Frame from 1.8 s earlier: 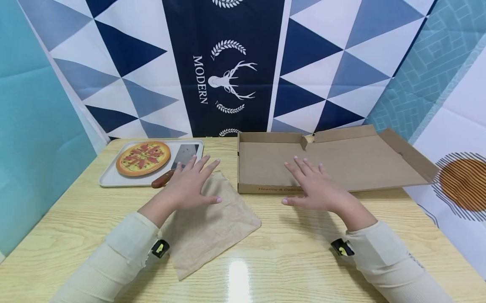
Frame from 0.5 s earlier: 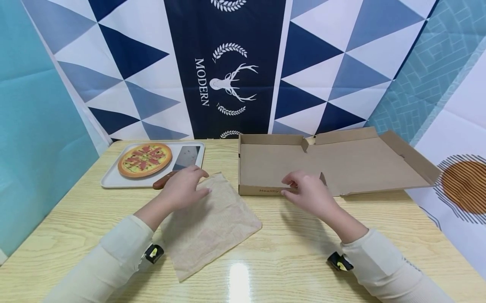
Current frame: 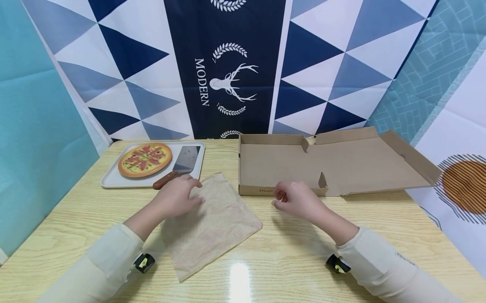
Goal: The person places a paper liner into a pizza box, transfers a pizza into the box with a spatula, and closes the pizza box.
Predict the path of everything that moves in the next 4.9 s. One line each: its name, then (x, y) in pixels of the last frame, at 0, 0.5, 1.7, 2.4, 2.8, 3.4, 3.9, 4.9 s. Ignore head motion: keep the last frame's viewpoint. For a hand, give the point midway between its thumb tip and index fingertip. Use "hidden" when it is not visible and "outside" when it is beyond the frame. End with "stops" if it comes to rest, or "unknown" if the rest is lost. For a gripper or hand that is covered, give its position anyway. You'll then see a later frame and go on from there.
brown paper liner: (207, 223) (207, 223) (206, 222) (207, 221) (211, 220) (215, 212) (220, 206) (229, 193)
left hand: (209, 194) (206, 200) (205, 203) (205, 203) (204, 203) (205, 202) (204, 201) (200, 195)
right hand: (282, 200) (269, 212) (260, 216) (256, 206) (257, 202) (263, 194) (268, 189) (281, 181)

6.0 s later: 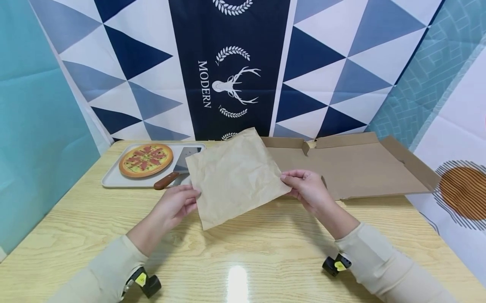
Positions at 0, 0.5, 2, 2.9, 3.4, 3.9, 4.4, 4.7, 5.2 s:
brown paper liner: (235, 178) (236, 181) (256, 172) (273, 162) (279, 159) (285, 158) (290, 155) (289, 155) (286, 157)
left hand: (208, 189) (208, 185) (221, 175) (236, 176) (244, 173) (248, 172) stops
right hand: (288, 177) (291, 178) (302, 171) (319, 164) (324, 161) (329, 160) (334, 157) (332, 156) (329, 154)

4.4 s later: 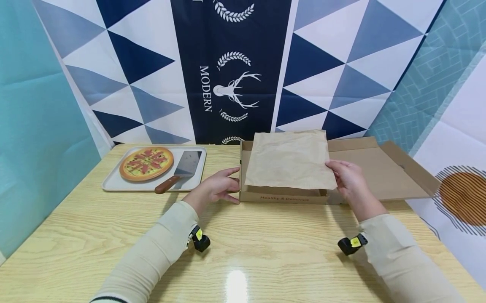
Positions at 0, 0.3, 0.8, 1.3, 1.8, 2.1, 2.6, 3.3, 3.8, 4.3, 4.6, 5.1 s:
brown paper liner: (290, 158) (289, 159) (287, 160) (278, 163) (275, 164) (275, 164) (276, 166) (276, 170) stops
right hand: (334, 161) (332, 160) (329, 158) (315, 157) (312, 154) (310, 151) (309, 153) (318, 156) (318, 164) (315, 174) stops

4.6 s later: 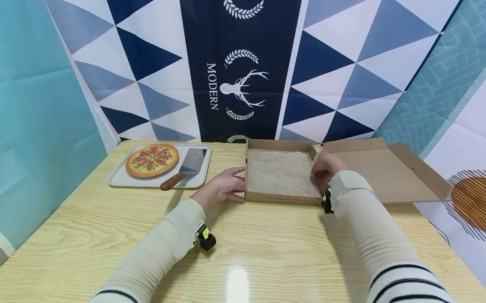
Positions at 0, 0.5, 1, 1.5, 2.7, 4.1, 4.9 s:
left hand: (254, 178) (254, 178) (254, 179) (254, 180) (246, 177) (230, 182) (227, 183)
right hand: (321, 176) (321, 174) (315, 171) (316, 176) (301, 175) (266, 186) (248, 189)

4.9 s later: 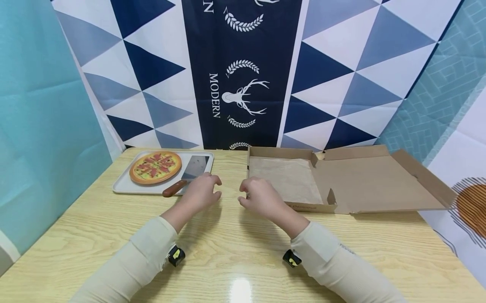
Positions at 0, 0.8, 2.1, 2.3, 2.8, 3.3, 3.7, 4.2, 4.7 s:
left hand: (228, 189) (221, 187) (200, 183) (199, 184) (197, 187) (194, 188) (195, 191) (198, 190) (194, 190)
right hand: (248, 195) (237, 199) (229, 198) (227, 197) (228, 195) (224, 189) (216, 185) stops

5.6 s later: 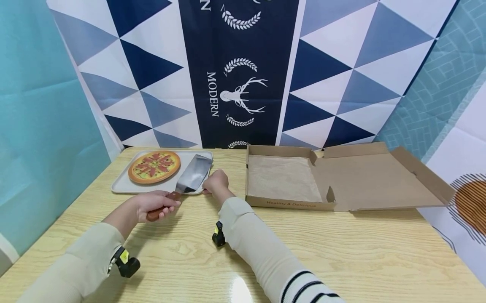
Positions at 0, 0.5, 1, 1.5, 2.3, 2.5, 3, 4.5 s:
metal spatula with wooden handle: (186, 184) (183, 185) (181, 187) (174, 191) (154, 199) (146, 201) (139, 203) (118, 206)
left hand: (187, 204) (182, 206) (176, 212) (160, 216) (125, 222) (115, 223) (104, 222) (80, 219)

